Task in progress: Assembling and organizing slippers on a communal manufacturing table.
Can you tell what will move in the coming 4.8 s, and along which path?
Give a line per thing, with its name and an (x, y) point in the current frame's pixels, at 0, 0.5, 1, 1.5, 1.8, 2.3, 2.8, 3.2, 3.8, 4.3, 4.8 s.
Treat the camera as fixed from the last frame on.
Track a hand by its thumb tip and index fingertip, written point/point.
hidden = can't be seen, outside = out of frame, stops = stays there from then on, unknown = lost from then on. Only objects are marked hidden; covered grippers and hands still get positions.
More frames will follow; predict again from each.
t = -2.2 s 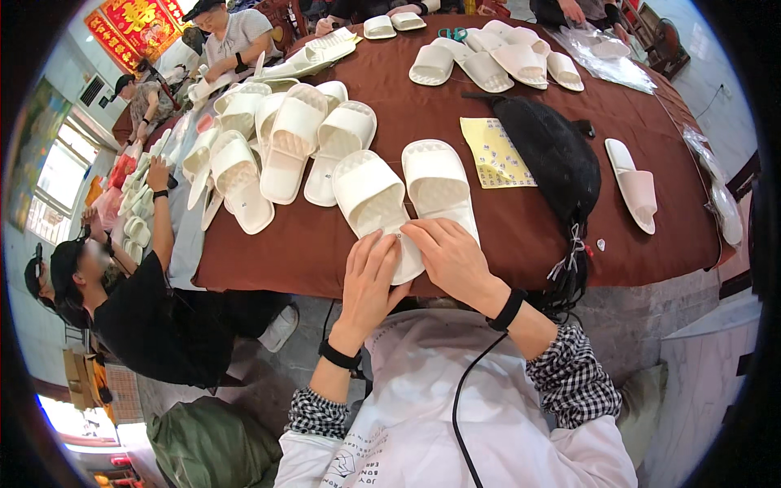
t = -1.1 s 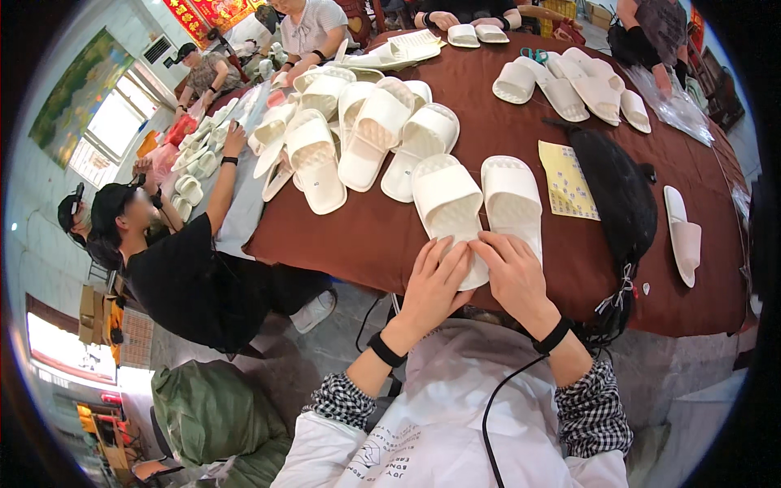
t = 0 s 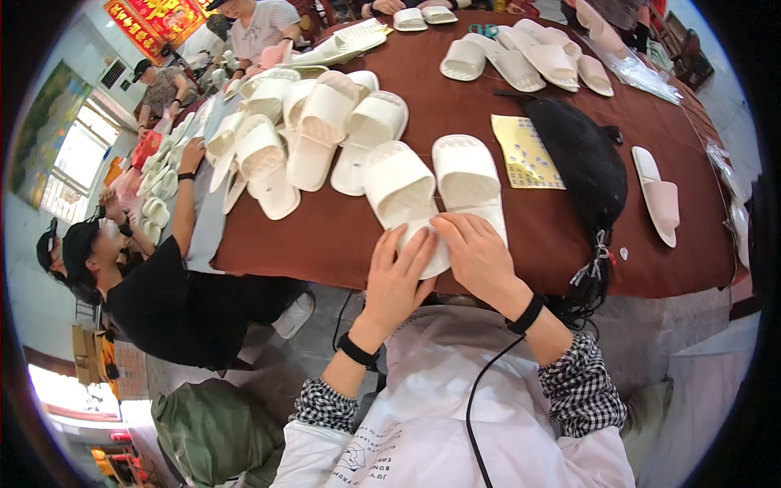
white slide slipper: (405, 205) (404, 200) (409, 193) (405, 191) (401, 185) (398, 181) (396, 174) (324, 123) (242, 71) (263, 88) (260, 92)
white slide slipper: (470, 193) (470, 193) (471, 186) (466, 190) (463, 190) (461, 194) (458, 192) (390, 128) (291, 63) (308, 87) (299, 86)
left hand: (428, 273)/(429, 236) (446, 268)/(435, 228) (427, 266)/(428, 229) (418, 259)/(420, 227) (408, 255)/(415, 220) (443, 223)/(445, 183) (448, 199)/(440, 169) (371, 151)/(364, 123) (276, 74)/(276, 55) (283, 101)/(295, 79) (378, 198)/(385, 157)
right hand: (449, 248)/(437, 224) (450, 246)/(441, 224) (447, 247)/(452, 218) (449, 257)/(457, 210) (456, 251)/(456, 209) (489, 219)/(482, 207) (489, 220)/(483, 211) (484, 223)/(478, 214) (488, 231)/(480, 223) (481, 240)/(475, 231) (470, 259)/(463, 242)

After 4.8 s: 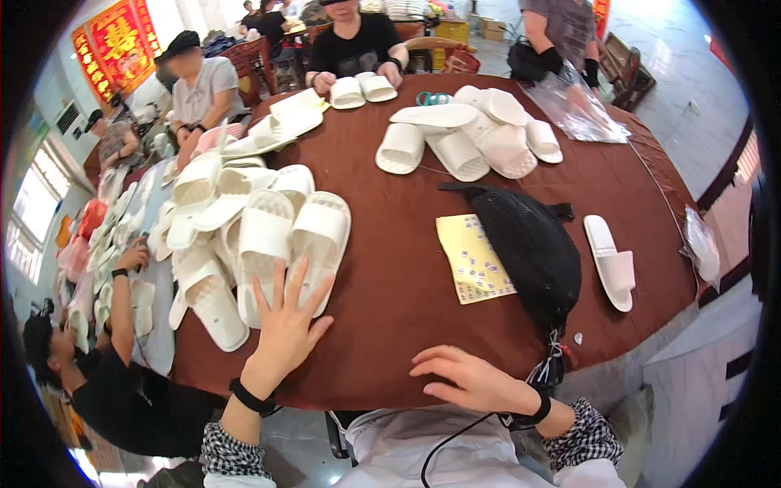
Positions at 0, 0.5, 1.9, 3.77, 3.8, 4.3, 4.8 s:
white slide slipper: hidden hidden (425, 333) (335, 316) (334, 316) (355, 332) (355, 334)
white slide slipper: hidden hidden (377, 349) (387, 352) (389, 346) (409, 333) (411, 334)
left hand: (326, 321)/(329, 278) (332, 308)/(332, 272) (329, 296)/(333, 266) (336, 367)/(331, 333) (341, 370)/(335, 337) (393, 381)/(366, 348) (397, 384)/(371, 349)
right hand: (429, 385)/(420, 367) (478, 270)/(469, 246) (454, 363)/(479, 352) (403, 366)/(398, 353) (407, 355)/(403, 340) (432, 355)/(427, 348) (421, 338)/(424, 334)

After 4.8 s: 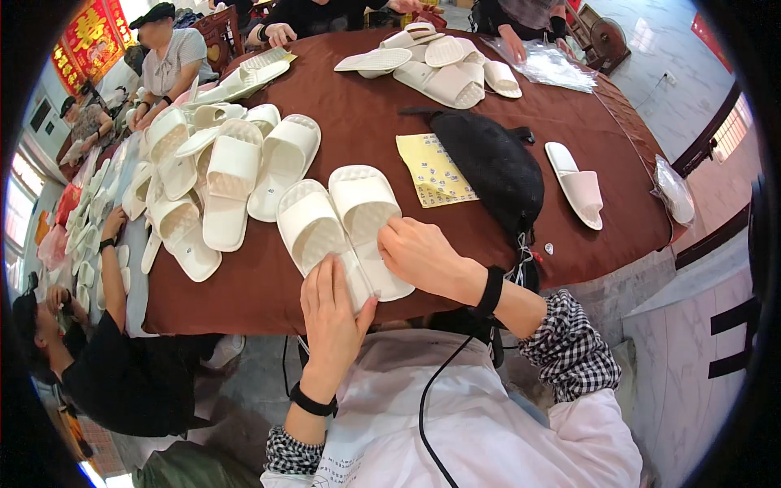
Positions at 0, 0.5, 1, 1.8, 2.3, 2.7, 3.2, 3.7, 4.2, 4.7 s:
small size sticker: hidden hidden hidden hidden hidden (419, 156) (342, 270) (333, 270) stops
left hand: (367, 300)/(337, 259) (361, 298)/(369, 258) (363, 297)/(371, 256) (365, 297)/(372, 256) (366, 300)/(373, 260) (368, 307)/(341, 267) (363, 305)/(334, 268) (369, 309)/(331, 277) (370, 309)/(333, 274) (363, 307)/(336, 272)
right hand: (387, 250)/(390, 245) (405, 232)/(407, 228) (452, 179)/(453, 174) (451, 175)/(451, 171) (426, 161)/(427, 161) (421, 156)/(423, 153) (351, 271)/(351, 265) (338, 260)/(339, 256) (340, 263)/(339, 260) (338, 258)/(339, 251)

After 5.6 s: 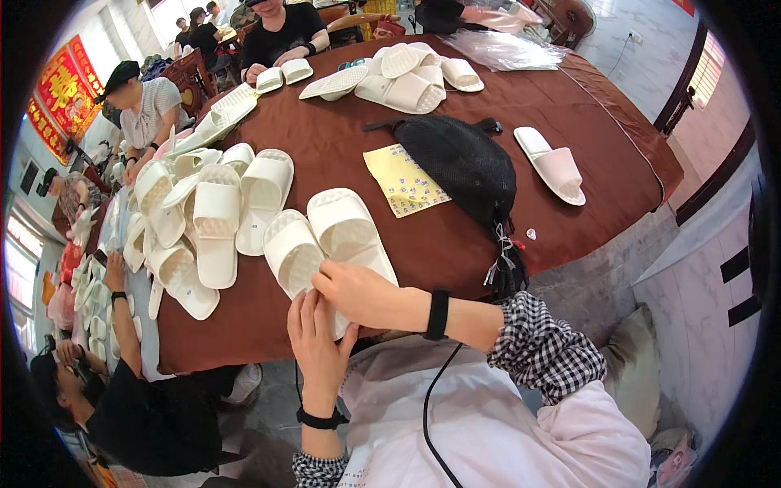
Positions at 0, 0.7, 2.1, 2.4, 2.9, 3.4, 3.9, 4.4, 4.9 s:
white slide slipper: (300, 266) (299, 265) (309, 263) (309, 265) (315, 263) (312, 263) (320, 255) (323, 249) (320, 258)
left hand: (351, 322)/(324, 296) (352, 320)/(319, 293) (364, 314)/(325, 290) (365, 313)/(322, 289) (371, 308)/(323, 279) unknown
right hand: (334, 300)/(328, 288) (337, 313)/(321, 290) (348, 300)/(336, 281) (348, 300)/(335, 284) (358, 297)/(338, 280) (354, 297)/(335, 280) (366, 283)/(350, 270) (371, 273)/(360, 265) (385, 291)/(373, 267)

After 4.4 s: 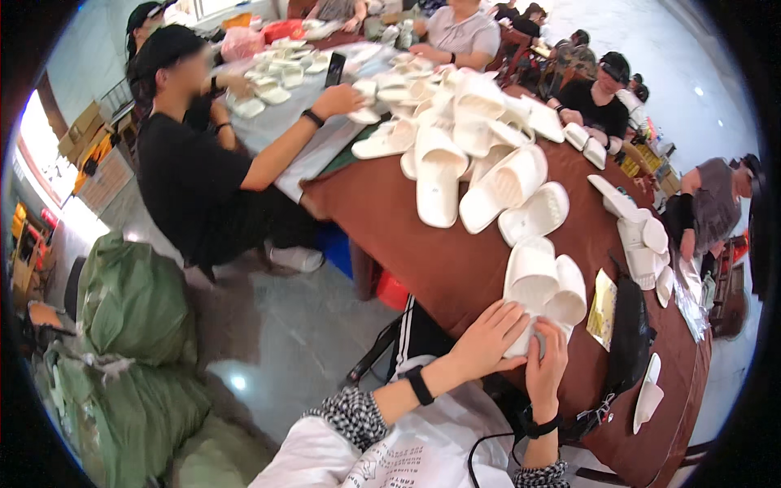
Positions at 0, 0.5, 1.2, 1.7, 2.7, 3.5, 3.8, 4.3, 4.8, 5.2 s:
white slide slipper: (528, 290) (551, 290) (582, 290) (593, 290) (626, 278) (574, 170) (581, 164) (573, 137) stops
white slide slipper: (565, 303) (562, 311) (569, 313) (569, 311) (584, 296) (558, 251) stops
left hand: (523, 361)/(528, 317) (514, 360)/(520, 319) (498, 351)/(515, 311) (486, 341)/(509, 307) (497, 308)/(532, 295) (507, 195)/(529, 189) (504, 211)/(529, 202) (468, 218)/(471, 167) (464, 194)/(483, 136) (462, 175)/(459, 126)
right hand: (535, 339)/(538, 328) (524, 357)/(539, 337) (525, 359)/(551, 335) (521, 355)/(547, 337) (551, 331)/(575, 306) (545, 280)/(557, 253) (541, 287)/(546, 260) (545, 294)/(545, 271) stops

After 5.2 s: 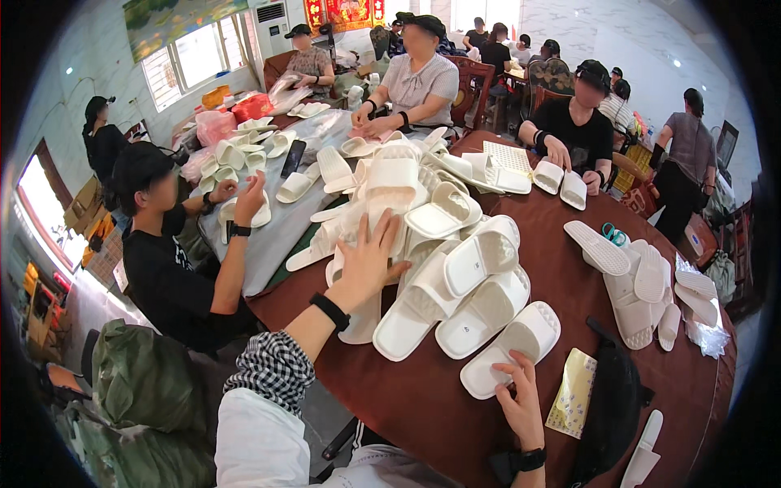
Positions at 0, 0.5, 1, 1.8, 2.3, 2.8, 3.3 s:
white slide slipper: (393, 195) (386, 175) (379, 170) (376, 179) stops
white slide slipper: (444, 212) (444, 212) (444, 212) (444, 212) (448, 202) (445, 182) (434, 166)
white slide slipper: (511, 349) (512, 351) (511, 351) (511, 352) (513, 348) (509, 348) (496, 324)
cream slide slipper: (417, 305) (384, 283) (378, 269) (387, 303) (392, 271) (398, 256) (398, 256)
left hand: (405, 269)/(394, 217) (385, 223)/(383, 192) (366, 209)/(368, 183) (424, 286)/(426, 227) (410, 228)/(407, 193) (406, 216)/(413, 184) (395, 197)/(396, 172)

